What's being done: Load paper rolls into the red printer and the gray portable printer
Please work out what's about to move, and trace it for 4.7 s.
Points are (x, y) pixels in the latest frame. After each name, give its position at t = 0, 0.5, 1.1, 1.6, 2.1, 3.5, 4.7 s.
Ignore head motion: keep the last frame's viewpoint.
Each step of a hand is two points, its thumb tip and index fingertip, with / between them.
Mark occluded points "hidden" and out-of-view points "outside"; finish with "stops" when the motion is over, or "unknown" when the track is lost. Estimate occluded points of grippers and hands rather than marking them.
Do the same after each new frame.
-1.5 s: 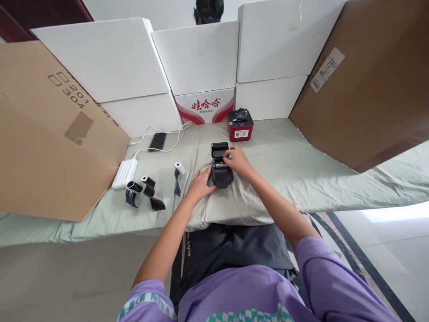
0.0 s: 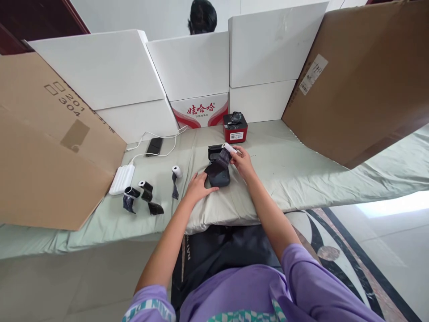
black paper roll with white core: (145, 187) (145, 187) (145, 187) (145, 187) (145, 187) (202, 167) hidden
thin white paper roll with dark tail: (229, 149) (225, 156) (224, 156) (213, 155) (155, 165) (158, 183) (158, 183)
right hand: (229, 152)/(231, 149) (226, 157)/(226, 152) (226, 158)/(225, 152) (214, 156)/(215, 149) (155, 167)/(150, 162) (204, 164)/(205, 157) (222, 165)/(218, 158)

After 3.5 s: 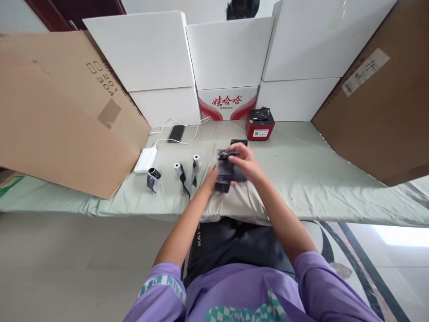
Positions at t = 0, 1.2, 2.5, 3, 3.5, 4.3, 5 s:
gray portable printer: (239, 167) (238, 169) (293, 162) stops
red printer: (260, 124) (260, 124) (260, 124) (262, 124) (241, 149) (233, 161) (233, 162)
left hand: (233, 181)/(232, 164) (230, 181)/(229, 157) (285, 178)/(278, 156) (253, 120)/(252, 121) (226, 152)/(228, 150) (220, 162)/(220, 158) (226, 154)/(228, 154)
right hand: (229, 156)/(231, 149) (242, 161)/(239, 153) unknown

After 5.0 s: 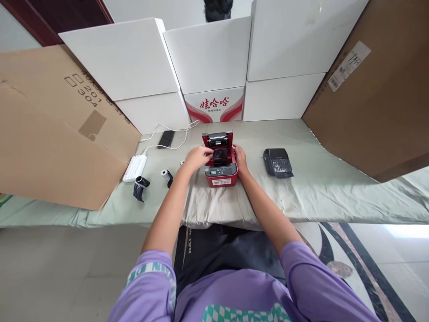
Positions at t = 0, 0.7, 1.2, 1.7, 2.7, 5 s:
red printer: (221, 165) (221, 165) (221, 164) (221, 164) (221, 166) (239, 121)
white paper roll with dark tail: (182, 164) (182, 164) (182, 164) (182, 164) (220, 157) hidden
thick black paper roll with white core: (220, 156) (203, 152) (144, 180) (150, 185) stops
left hand: (212, 158)/(214, 158) (203, 153)/(204, 147) (153, 179)/(149, 174) (163, 166)/(160, 160) (220, 161)/(217, 155) (236, 119)/(234, 114)
right hand: (236, 145)/(231, 145) (236, 145)/(232, 145) (236, 145)/(231, 146) (235, 146)/(231, 146) (235, 147)/(231, 147) (239, 130)/(247, 118)

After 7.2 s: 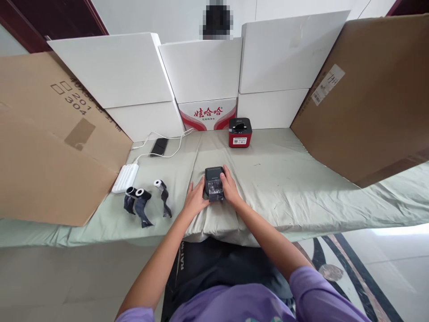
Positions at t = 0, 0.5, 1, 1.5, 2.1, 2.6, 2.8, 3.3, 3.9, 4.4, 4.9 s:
black paper roll with white core: hidden hidden hidden hidden hidden (213, 173) (213, 173) (212, 164) (165, 174) stops
thick black paper roll with white core: (143, 195) (143, 195) (143, 195) (143, 195) (143, 195) (143, 195) (143, 195) (143, 195) (143, 195) (138, 197) (210, 160)
right hand: (221, 172)/(222, 165) (220, 172)/(222, 164) (220, 172)/(223, 164) (225, 168)/(223, 163) (220, 173)/(220, 162) (219, 167)/(216, 168) (220, 173)/(215, 170) (220, 164)/(214, 158) (170, 174)/(161, 172) (143, 194)/(139, 193) (208, 159)/(216, 145)

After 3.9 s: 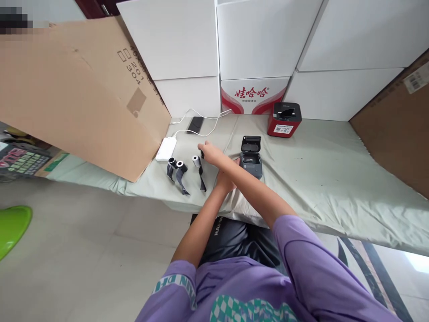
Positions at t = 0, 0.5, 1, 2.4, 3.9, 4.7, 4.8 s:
gray portable printer: (251, 163) (251, 163) (250, 168) (253, 166) (252, 167) (309, 156) (312, 158)
thick black paper roll with white core: (181, 167) (178, 168) (254, 144) (255, 157) hidden hidden hidden
left hand: (241, 176)/(240, 160) (248, 180)/(242, 158) (249, 182)/(242, 161) (240, 162)/(237, 154) (247, 160)/(247, 146) unknown
right hand: (208, 152)/(199, 149) (182, 166)/(179, 165) (254, 143)/(263, 129) (255, 159)/(253, 153) (260, 163)/(254, 149) (296, 163)/(312, 154) (301, 164)/(316, 156)

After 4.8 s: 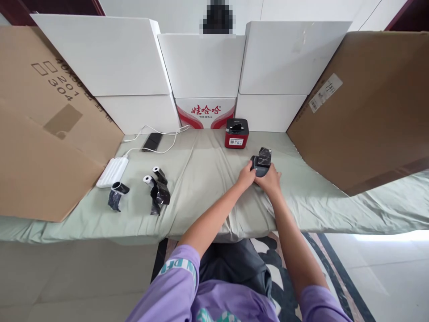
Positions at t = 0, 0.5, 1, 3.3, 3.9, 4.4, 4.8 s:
red printer: (236, 133) (237, 133) (226, 142) (211, 178) stops
white paper roll with dark tail: hidden hidden hidden (210, 172) (127, 184) (136, 191) (136, 191)
left hand: (256, 169)/(255, 158) (228, 129)/(225, 128) (210, 151)/(214, 146) (207, 175)/(214, 173) (131, 183)/(127, 176) (122, 181)/(118, 177) (115, 190)/(112, 182)
right hand: (252, 172)/(263, 163) (238, 134)/(247, 130) (227, 154)/(233, 144) (227, 155)/(220, 156) stops

